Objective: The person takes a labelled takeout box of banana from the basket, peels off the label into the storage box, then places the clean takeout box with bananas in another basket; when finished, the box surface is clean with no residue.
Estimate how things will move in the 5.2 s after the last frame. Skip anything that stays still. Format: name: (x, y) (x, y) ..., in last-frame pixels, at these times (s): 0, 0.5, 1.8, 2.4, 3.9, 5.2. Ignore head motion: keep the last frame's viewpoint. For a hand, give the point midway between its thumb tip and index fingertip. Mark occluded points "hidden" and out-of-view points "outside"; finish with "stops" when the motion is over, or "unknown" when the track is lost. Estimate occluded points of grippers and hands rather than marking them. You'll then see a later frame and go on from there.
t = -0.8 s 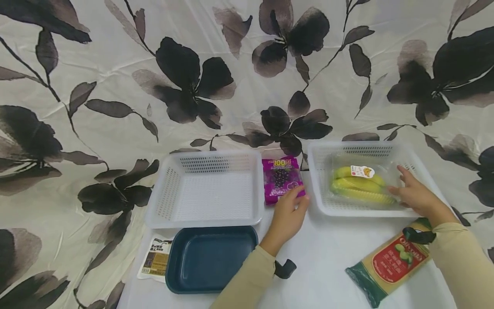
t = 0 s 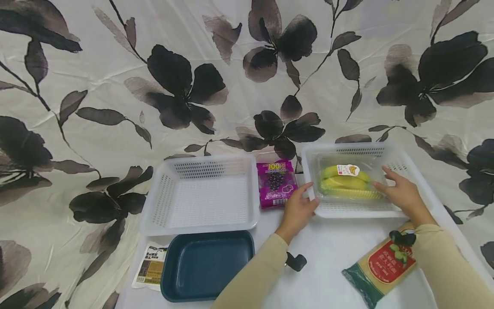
clear plastic box of bananas: (352, 181) (351, 181) (358, 173) (363, 183) (353, 254) (309, 258)
white banana sticker label: (348, 170) (348, 170) (359, 160) (363, 171) (348, 239) (307, 248)
right hand: (369, 173) (368, 172) (386, 168) (396, 181) (383, 242) (336, 251)

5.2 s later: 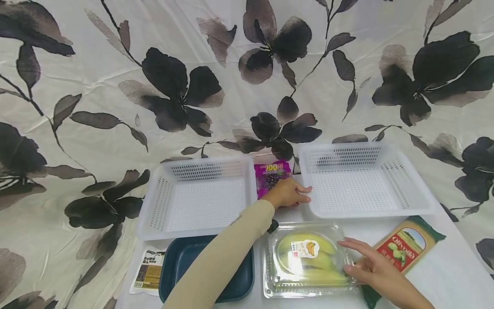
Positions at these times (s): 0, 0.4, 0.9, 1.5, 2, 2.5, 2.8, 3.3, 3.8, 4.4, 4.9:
left hand: (303, 194) (303, 193) (303, 194) (295, 190) (277, 227) (276, 249) stops
right hand: (334, 252) (331, 252) (327, 246) (330, 234) (296, 227) (280, 239) (279, 241) (283, 238) stops

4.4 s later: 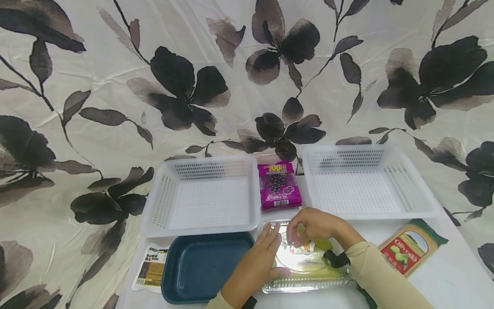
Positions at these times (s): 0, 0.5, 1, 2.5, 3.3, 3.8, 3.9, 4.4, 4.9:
white banana sticker label: (303, 247) (303, 247) (303, 247) (304, 237) (291, 236) (269, 243) (262, 245) (228, 255) (206, 270)
left hand: (278, 252) (278, 252) (278, 252) (277, 252) (278, 250) (238, 238) (223, 236) (168, 241) (167, 241)
right hand: (287, 242) (289, 240) (288, 247) (292, 231) (277, 231) (258, 243) (250, 244) (217, 256) (197, 268)

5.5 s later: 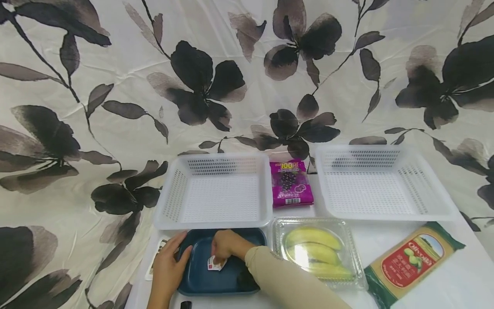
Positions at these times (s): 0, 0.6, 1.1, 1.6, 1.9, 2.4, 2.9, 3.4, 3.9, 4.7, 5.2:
left hand: (182, 237) (181, 236) (182, 236) (182, 235) (181, 235) (178, 234) (196, 230) (250, 229) (270, 238) (280, 260) (284, 264)
right hand: (210, 259) (208, 260) (206, 258) (208, 255) (210, 258) (212, 261) (266, 239) (329, 230) (346, 238) (342, 246) (342, 246)

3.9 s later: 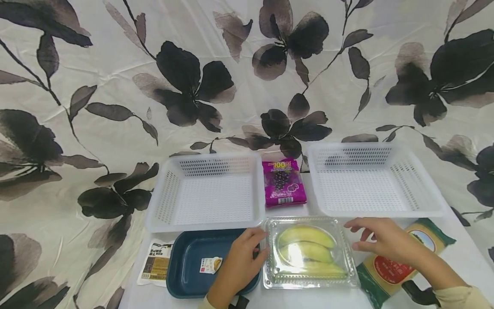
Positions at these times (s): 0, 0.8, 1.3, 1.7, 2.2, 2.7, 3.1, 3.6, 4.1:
clear plastic box of bananas: (308, 252) (308, 252) (308, 253) (311, 254) (312, 258) (284, 235) (253, 210) (220, 189) (211, 186)
left hand: (262, 239) (272, 261) (276, 265) (278, 268) (274, 271) (253, 254) (221, 228) (189, 202) (181, 191)
right hand: (338, 237) (334, 245) (334, 245) (340, 242) (341, 242) (319, 225) (289, 198) (250, 182) (232, 177)

